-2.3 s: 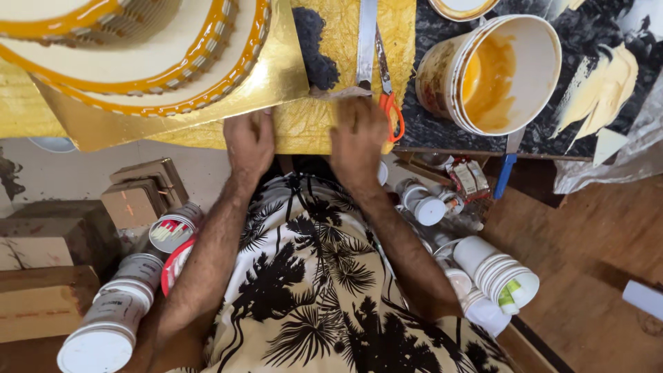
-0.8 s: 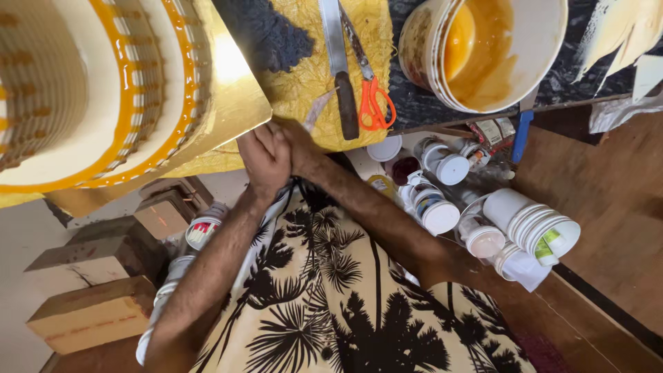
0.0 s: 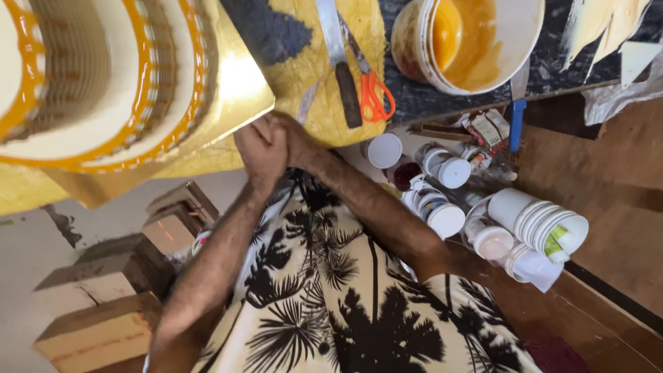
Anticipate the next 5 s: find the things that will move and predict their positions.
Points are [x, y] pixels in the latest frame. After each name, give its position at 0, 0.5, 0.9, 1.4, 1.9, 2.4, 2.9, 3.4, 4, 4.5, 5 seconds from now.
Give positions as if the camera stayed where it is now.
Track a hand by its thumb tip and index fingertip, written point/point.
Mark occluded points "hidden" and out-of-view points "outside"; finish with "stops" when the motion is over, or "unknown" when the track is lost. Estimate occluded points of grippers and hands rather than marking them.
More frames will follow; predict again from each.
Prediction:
white bucket of orange glaze: [466, 39] [466, 39] [466, 39] [466, 39] [466, 39] [466, 39] [472, 39] [456, 49] [464, 17] stops
small used piping cone: [308, 100] [308, 100] [308, 100] [318, 139] [536, 82] [628, 43] [518, 108] [434, 157] hidden hidden hidden
left hand: [273, 125]/[269, 128] [286, 116]/[271, 104] [278, 92]/[263, 76] [271, 115]/[270, 102] [276, 122]/[272, 108] [374, 89]/[382, 55] [398, 79]/[446, 13] [405, 134]/[434, 87] [403, 140]/[427, 115] [254, 29]/[245, 16] [378, 63]/[365, 41]
right hand: [253, 151]/[250, 129] [264, 129]/[262, 122] [245, 117]/[246, 97] [317, 124]/[310, 117] [503, 88]/[507, 87] [631, 13]/[600, 48] [550, 48]/[526, 64] [462, 142]/[448, 145] [559, 195]/[569, 198] outside outside

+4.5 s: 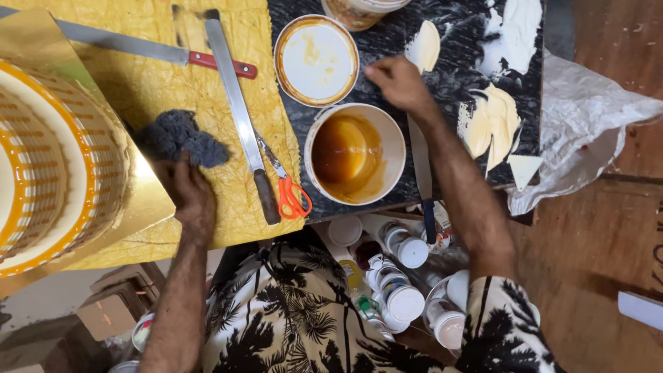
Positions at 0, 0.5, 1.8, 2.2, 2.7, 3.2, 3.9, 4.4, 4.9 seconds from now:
white bucket of orange glaze: [354, 153] [354, 153] [366, 301] [425, 296] [438, 313] stops
round white bucket lid: [316, 60] [395, 69] [378, 305] [435, 311] [447, 326] stops
dark grey cloth: [181, 140] [181, 140] [181, 140] [181, 140] [181, 140] [237, 167] [280, 292] [273, 256] [262, 271]
left hand: [194, 163]/[186, 155] [286, 196]/[273, 180] [327, 302]/[323, 281] [319, 314]/[314, 298] [320, 283]/[322, 268] [223, 187]/[207, 169] [297, 320]/[283, 276] [240, 250]/[258, 236] [261, 261]/[266, 246]
right hand: [370, 72]/[373, 72] [409, 122]/[425, 97] [382, 309]/[377, 301] [428, 317]/[417, 305] [422, 311]/[425, 311] [360, 256]/[362, 243] [289, 280]/[262, 275] [267, 264]/[275, 239] [272, 264]/[276, 237]

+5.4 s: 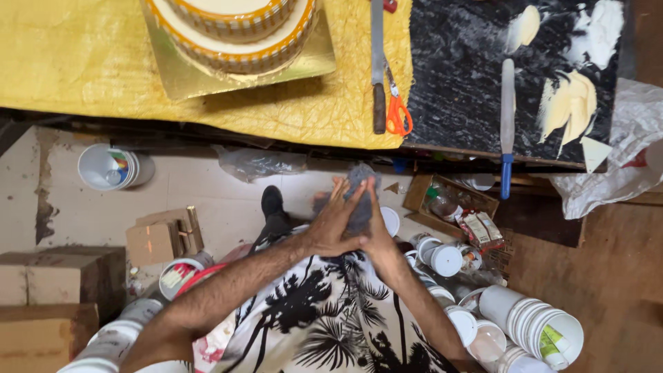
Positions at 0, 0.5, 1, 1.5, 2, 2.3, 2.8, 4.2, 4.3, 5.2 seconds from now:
dark grey cloth: [358, 197] [357, 182] [333, 191] [380, 186] [337, 181] [412, 161] hidden [368, 202] [358, 192] [342, 203]
left hand: [363, 230]/[360, 184] [342, 171]/[352, 171] [326, 161]/[341, 173] [325, 166]/[326, 163] [345, 169]/[335, 155] [425, 139]/[409, 138] [448, 187]/[439, 172] [377, 238]/[366, 186] [374, 222]/[352, 174] [340, 190]/[362, 192]
right hand: [354, 215]/[353, 180] [344, 182]/[342, 175] [320, 203]/[333, 165] [383, 193]/[389, 185] [477, 191]/[487, 179] [461, 171]/[468, 147] [464, 69]/[476, 60] [363, 195]/[346, 183] [353, 195]/[344, 185] [337, 201]/[346, 174]

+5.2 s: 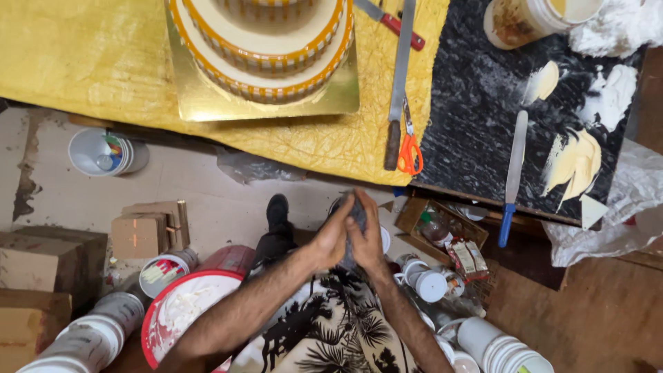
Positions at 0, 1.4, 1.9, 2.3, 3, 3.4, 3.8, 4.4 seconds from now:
dark grey cloth: [352, 220] [390, 211] [406, 104] stops
left hand: [354, 207]/[372, 212] [383, 252]/[390, 225] [346, 224]/[332, 201] [356, 239]/[351, 227] [269, 270]/[277, 258] [266, 294]/[273, 278] [244, 290]/[243, 284] [248, 267]/[249, 256]
right hand: [349, 217]/[361, 192] [418, 199]/[409, 185] [437, 125]/[463, 95] [335, 146]/[343, 129] [309, 75]/[305, 69] [319, 70]/[316, 65] [337, 73]/[335, 69] [342, 77]/[339, 75]

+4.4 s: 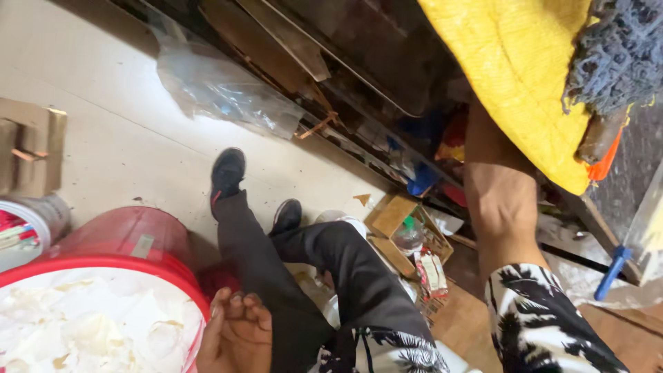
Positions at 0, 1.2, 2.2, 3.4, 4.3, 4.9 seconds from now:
white parchment paper sheet: hidden hidden outside [394, 368] [348, 353] [393, 344]
left hand: [217, 309]/[224, 290] [339, 300]/[312, 287] [432, 358]/[412, 333] [375, 289]/[365, 237] [326, 235]/[341, 260] [402, 243]/[417, 247]
right hand: [450, 42]/[446, 36] [398, 372]/[398, 362] outside outside outside [415, 339]/[408, 333]

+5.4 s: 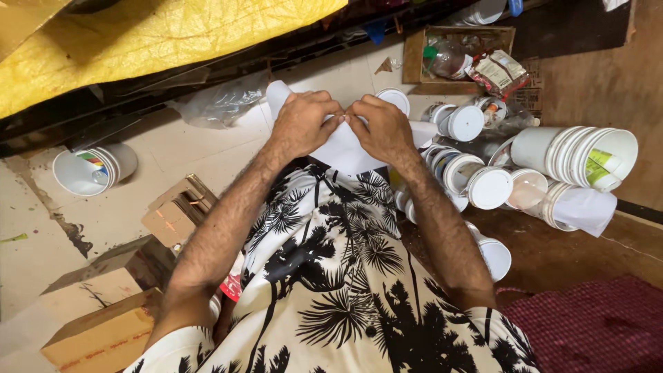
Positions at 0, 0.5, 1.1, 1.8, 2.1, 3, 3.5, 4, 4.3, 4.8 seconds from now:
white parchment paper sheet: [347, 145] [319, 159] [325, 149] [325, 127] [315, 123] [244, 107] [198, 81] [219, 113] [232, 129] [313, 129]
torn piece of white parchment paper: hidden hidden hidden hidden hidden [376, 96] [350, 113] [286, 63] hidden hidden
left hand: [340, 121]/[338, 117] [328, 118]/[330, 123] [313, 142]/[311, 121] [252, 115]/[244, 105] [243, 117]/[234, 106] [202, 123]/[185, 111] [180, 80]/[169, 75] [201, 153]/[202, 147] [227, 168]/[232, 160] [272, 130]/[252, 90]
right hand: [347, 117]/[350, 116] [335, 122]/[339, 119] [366, 136]/[361, 118] [394, 101]/[397, 97] [392, 96]/[395, 96] [418, 85]/[414, 84] [386, 111]/[381, 111] [311, 43]/[304, 33] [263, 80]/[274, 85] [372, 148]/[352, 131]

